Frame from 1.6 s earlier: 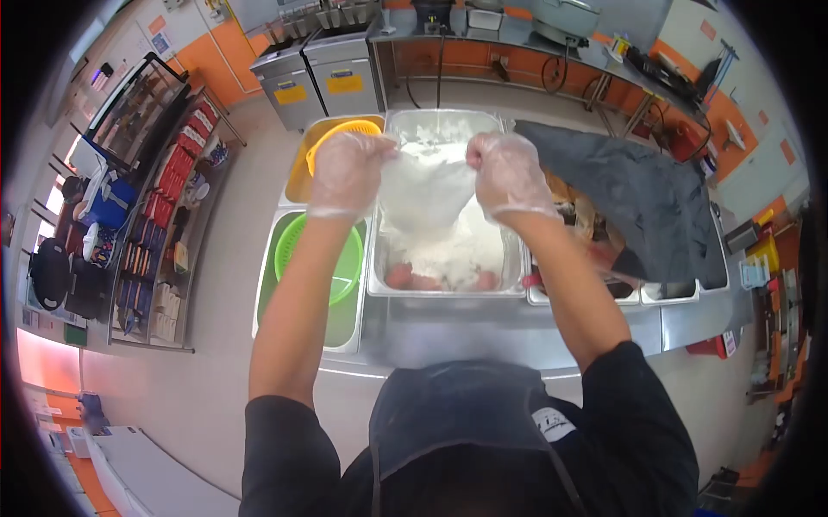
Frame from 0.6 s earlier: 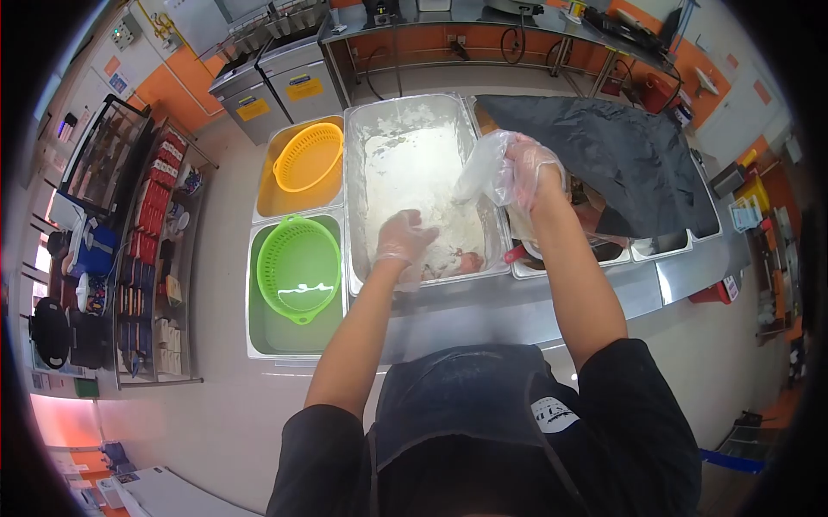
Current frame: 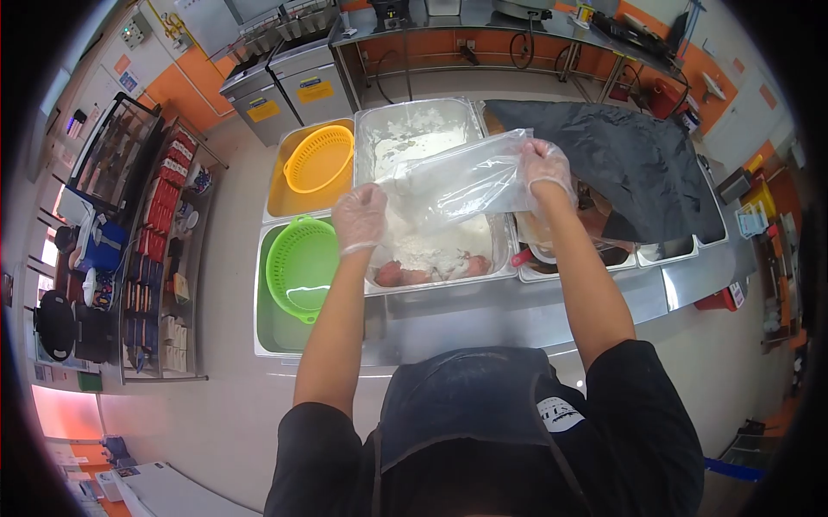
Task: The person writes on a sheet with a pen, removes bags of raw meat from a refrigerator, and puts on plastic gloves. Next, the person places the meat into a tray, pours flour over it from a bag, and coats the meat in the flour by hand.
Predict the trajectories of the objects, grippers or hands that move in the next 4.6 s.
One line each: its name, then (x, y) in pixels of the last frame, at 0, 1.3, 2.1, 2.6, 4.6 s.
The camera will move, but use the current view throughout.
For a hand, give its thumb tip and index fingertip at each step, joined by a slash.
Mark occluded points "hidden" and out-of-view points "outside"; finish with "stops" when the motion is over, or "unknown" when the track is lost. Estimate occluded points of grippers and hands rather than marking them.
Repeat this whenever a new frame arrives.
clear plastic flour bag: (459, 184) (422, 172) (517, 168) (598, 194) (619, 198)
left hand: (381, 194)/(381, 196) (359, 177)/(356, 171) (402, 156)/(394, 151) (412, 229)/(411, 219) (458, 447)/(453, 439)
right hand: (524, 146)/(520, 148) (481, 129)/(465, 119) (592, 178)/(585, 174) (654, 198)/(648, 200) outside

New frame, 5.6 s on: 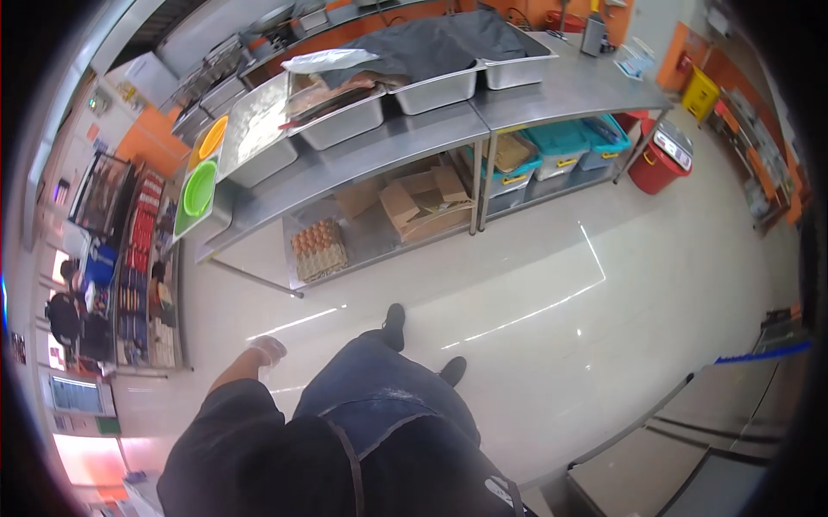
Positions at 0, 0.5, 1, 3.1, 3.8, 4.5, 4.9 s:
raw meat pieces: hidden hidden hidden (211, 144) (217, 141) (232, 135) (226, 131)
left hand: (280, 354)/(280, 357) (285, 363)/(284, 361) (288, 350)/(294, 348) (259, 350)/(262, 349) (207, 287)/(209, 293) (233, 149)/(233, 145) (252, 155)/(251, 146)
right hand: (644, 514)/(647, 507) outside outside (243, 164)/(243, 157) (247, 145)/(251, 138) (271, 152)/(262, 144) (265, 149)/(263, 143)

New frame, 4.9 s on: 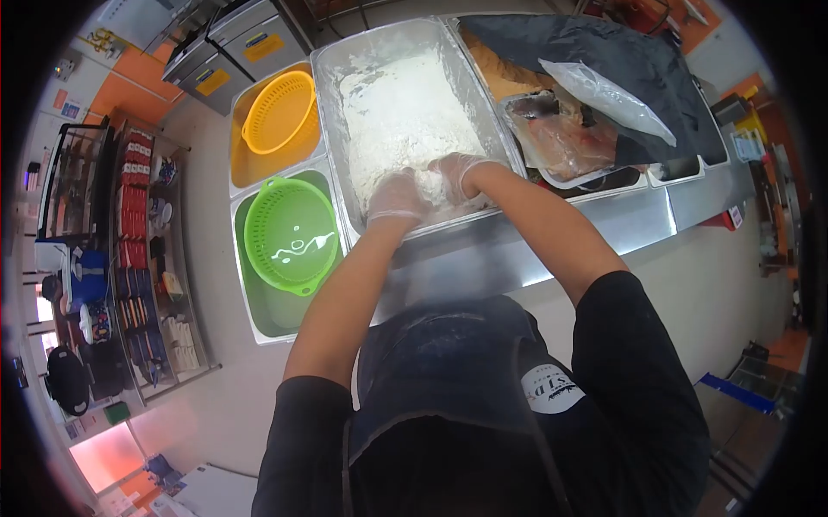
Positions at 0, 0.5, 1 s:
raw meat pieces: (431, 189) (423, 169) (423, 193)
left hand: (425, 202)/(406, 171) (400, 173)/(383, 146) (397, 179)/(374, 145)
right hand: (456, 198)/(431, 168) (440, 156)/(427, 134) (446, 184)/(452, 151)

